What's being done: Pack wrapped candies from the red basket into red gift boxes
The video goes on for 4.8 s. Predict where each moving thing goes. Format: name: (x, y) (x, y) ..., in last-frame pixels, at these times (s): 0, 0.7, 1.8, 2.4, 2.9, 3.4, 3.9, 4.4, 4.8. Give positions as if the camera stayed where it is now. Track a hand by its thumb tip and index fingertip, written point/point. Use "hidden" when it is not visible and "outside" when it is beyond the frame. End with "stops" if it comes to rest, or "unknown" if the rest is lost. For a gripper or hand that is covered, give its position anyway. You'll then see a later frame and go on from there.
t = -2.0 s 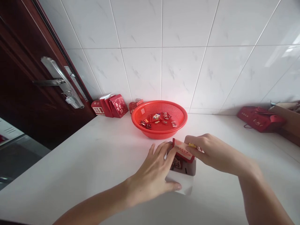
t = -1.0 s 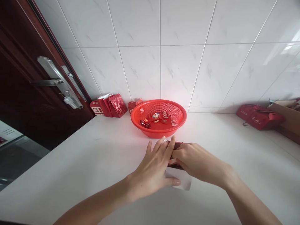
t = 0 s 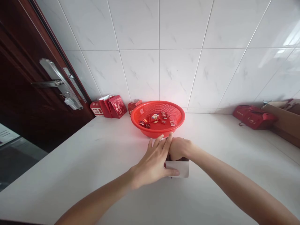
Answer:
red gift box with cord handles: (177, 164) (177, 164) (178, 164) (178, 161) (177, 161) (177, 160) (177, 158) stops
right hand: (175, 159)/(170, 158) (175, 159)/(173, 161) (178, 157)/(176, 161) (179, 151)/(181, 158) (179, 152)/(178, 157) (182, 141)/(174, 145) (182, 145)/(178, 140) (183, 148)/(179, 139) (185, 147)/(182, 138)

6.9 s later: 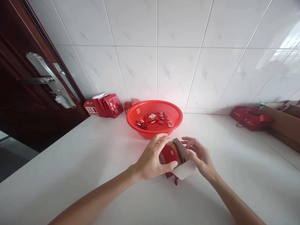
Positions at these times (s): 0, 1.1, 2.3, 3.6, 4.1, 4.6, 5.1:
red gift box with cord handles: (174, 161) (174, 167) (172, 167) (171, 169) stops
small red and tan candy carton: (178, 154) (177, 160) (176, 160) hidden hidden hidden hidden
left hand: (176, 163)/(173, 140) (170, 147)/(162, 154) (159, 156)/(158, 155) (165, 150)/(164, 151) (168, 156)/(168, 152) (153, 146)/(159, 144) (162, 161)/(167, 145)
right hand: (186, 148)/(187, 151) (185, 158)/(182, 154) (184, 159)/(180, 156) (182, 161)/(172, 157) (182, 162)/(172, 160) (191, 158)/(175, 156) (188, 176)/(172, 158)

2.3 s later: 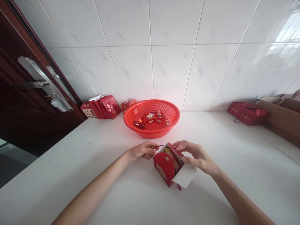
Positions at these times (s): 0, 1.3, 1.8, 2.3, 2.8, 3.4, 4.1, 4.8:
left hand: (157, 155)/(156, 154) (163, 148)/(162, 150) (166, 154)/(166, 151) (151, 145)/(157, 143) (160, 159)/(165, 144) (168, 154)/(171, 148) stops
right hand: (181, 156)/(178, 153) (179, 158)/(170, 155) (179, 160)/(170, 158) (187, 155)/(172, 154) (185, 172)/(170, 156) (178, 151)/(173, 151) (178, 150)/(179, 153) (177, 151)/(175, 146)

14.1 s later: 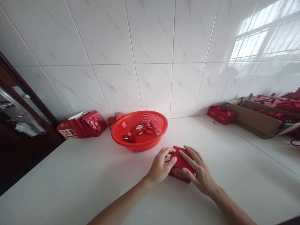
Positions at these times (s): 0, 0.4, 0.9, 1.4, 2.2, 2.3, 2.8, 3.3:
red gift box with cord handles: (181, 165) (181, 164) (182, 165) (185, 165) (177, 150) (178, 152) (181, 161) (181, 162)
left hand: (175, 157)/(177, 152) (171, 151)/(172, 145) (166, 158)/(167, 152) (172, 141)/(174, 137) (177, 130)/(184, 120) (177, 132)/(179, 121) (179, 151)/(181, 148) (179, 153)/(181, 150)
right hand: (183, 167)/(180, 150) (187, 168)/(187, 146) (199, 157)/(195, 149) (203, 141)/(195, 137) (178, 129)/(176, 124) (178, 130)/(177, 124) (177, 143)/(175, 135) (178, 145)/(175, 140)

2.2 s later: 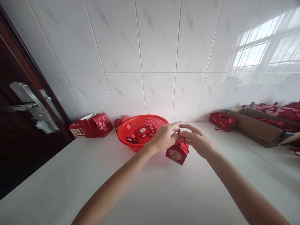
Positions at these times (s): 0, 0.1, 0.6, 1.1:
red gift box with cord handles: (178, 151) (179, 154) (181, 163) (182, 164)
left hand: (178, 133)/(185, 124) (178, 135)/(180, 125) (180, 154)/(182, 151) (180, 156)/(182, 153)
right hand: (179, 132)/(178, 127) (179, 133)/(179, 128) (178, 145)/(177, 138) (179, 147)/(177, 143)

